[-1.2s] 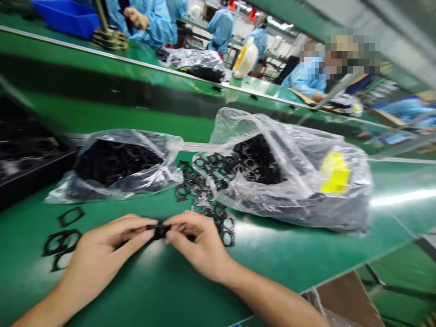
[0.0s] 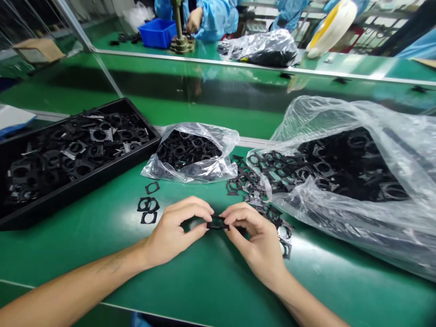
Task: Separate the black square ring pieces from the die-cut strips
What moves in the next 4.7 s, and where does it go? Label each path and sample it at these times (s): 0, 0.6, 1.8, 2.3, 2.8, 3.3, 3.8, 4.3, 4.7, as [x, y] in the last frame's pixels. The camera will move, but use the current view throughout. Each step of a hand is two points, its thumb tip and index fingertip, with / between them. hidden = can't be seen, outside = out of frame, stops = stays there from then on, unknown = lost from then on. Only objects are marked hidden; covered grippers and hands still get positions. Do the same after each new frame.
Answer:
black square ring piece: [217, 223] [90, 121] hidden hidden hidden hidden hidden hidden hidden
black square ring piece: hidden [170, 221] [222, 221] [202, 213] [226, 220] [222, 219] [220, 218] [222, 227] [219, 226]
left hand: [207, 219]/[211, 222] [89, 117]/[96, 116] unknown
right hand: [226, 222]/[225, 227] [232, 204]/[227, 196] [234, 227]/[227, 217] [229, 234]/[233, 233] [236, 217]/[239, 221] [223, 219]/[228, 218] [222, 222]/[226, 221] [223, 231]/[227, 229] [226, 231]/[230, 236]

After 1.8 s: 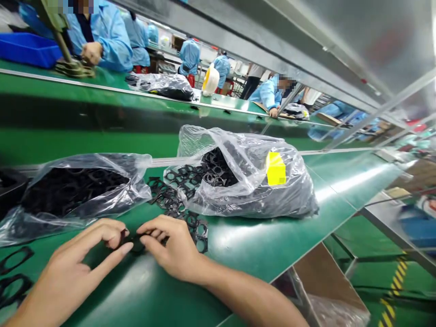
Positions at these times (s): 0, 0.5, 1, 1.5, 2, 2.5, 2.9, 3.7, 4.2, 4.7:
black square ring piece: [129, 241] [105, 243] [130, 237] [123, 238] [122, 239] [127, 247] [124, 247] [124, 247] [123, 246] [123, 250]
right hand: [138, 240]/[131, 233] [119, 248]/[137, 246] [129, 229]/[141, 231] [113, 238]/[128, 234] [112, 241]/[126, 238] [113, 250]/[130, 245] [113, 248]/[129, 251] [121, 246]/[123, 251] [120, 243]/[125, 250] [124, 243]/[125, 248]

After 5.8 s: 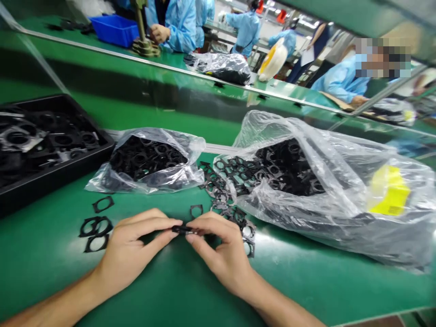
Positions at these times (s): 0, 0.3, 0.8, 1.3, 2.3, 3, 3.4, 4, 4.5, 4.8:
black square ring piece: [183, 230] [184, 222] [186, 225] [186, 228] [184, 229] [185, 230] [185, 231] [187, 236] [185, 241] [181, 246]
left hand: [177, 227]/[184, 226] [174, 223]/[180, 217] [172, 227]/[179, 228] [171, 231]/[179, 231] [170, 231]/[177, 233] [169, 232]/[178, 233] [170, 230]/[178, 230] [180, 233]/[183, 235] [184, 234]/[184, 243] [184, 235]/[179, 247]
right hand: [190, 231]/[183, 228] [197, 220]/[186, 218] [201, 222]/[186, 218] [204, 226]/[187, 221] [205, 227]/[187, 224] [206, 225]/[187, 222] [199, 226]/[187, 225] [192, 236]/[181, 239] [189, 239]/[185, 243] [189, 242]/[186, 245]

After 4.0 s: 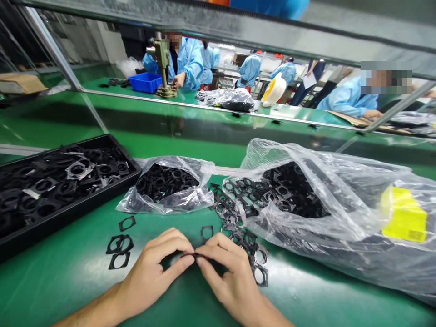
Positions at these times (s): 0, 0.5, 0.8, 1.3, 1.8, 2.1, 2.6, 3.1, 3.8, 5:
black square ring piece: [196, 257] [193, 261] [190, 267] [191, 264] [192, 256] [190, 252] [190, 255] [190, 257] [193, 257] [192, 254]
left hand: [189, 253]/[192, 256] [192, 255]/[192, 265] [192, 256]/[188, 269] [188, 256]/[187, 268] [187, 254]/[191, 259] [186, 254]/[192, 253] [186, 253]/[190, 256] [186, 254]/[189, 260] [186, 258]/[193, 261] [186, 248]/[187, 253]

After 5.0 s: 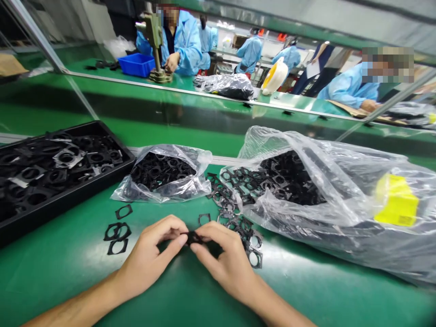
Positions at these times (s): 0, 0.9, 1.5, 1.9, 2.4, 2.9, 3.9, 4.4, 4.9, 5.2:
black square ring piece: [192, 239] [193, 239] [190, 230] [190, 231] [191, 232] [190, 234] [192, 231] [192, 235] [194, 244] [192, 245]
left hand: [186, 234]/[187, 238] [184, 238]/[191, 239] [186, 223]/[185, 228] [189, 230]/[184, 237] [190, 228]/[185, 241] [188, 233]/[185, 241] [189, 235]/[187, 235] [189, 233]/[191, 237] [193, 239]/[190, 244] [192, 240]/[191, 238]
right hand: [196, 242]/[192, 241] [200, 234]/[189, 236] [195, 227]/[198, 236] [190, 233]/[194, 241] [192, 232]/[196, 247] [191, 228]/[197, 246] [194, 228]/[195, 247] [192, 228]/[193, 245] [189, 253]/[198, 255] [195, 251]/[196, 256]

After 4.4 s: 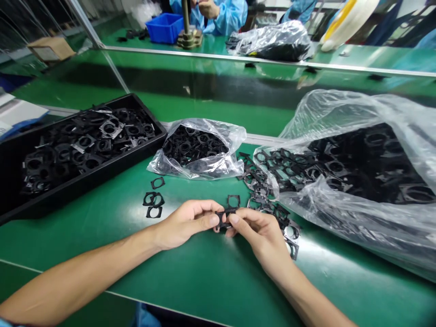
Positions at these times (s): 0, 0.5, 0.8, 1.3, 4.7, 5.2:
black square ring piece: [225, 219] [226, 229] [224, 229] [223, 221] [232, 221] [228, 228]
left hand: [224, 217]/[224, 221] [226, 223]/[221, 227] [225, 224]/[222, 221] [222, 220]/[221, 220] [226, 219]/[220, 230] [222, 225]/[218, 232]
right hand: [227, 212]/[226, 229] [223, 237]/[231, 241] [228, 235]/[229, 241] [230, 224]/[222, 227] [234, 217]/[234, 225] [240, 228]/[238, 236]

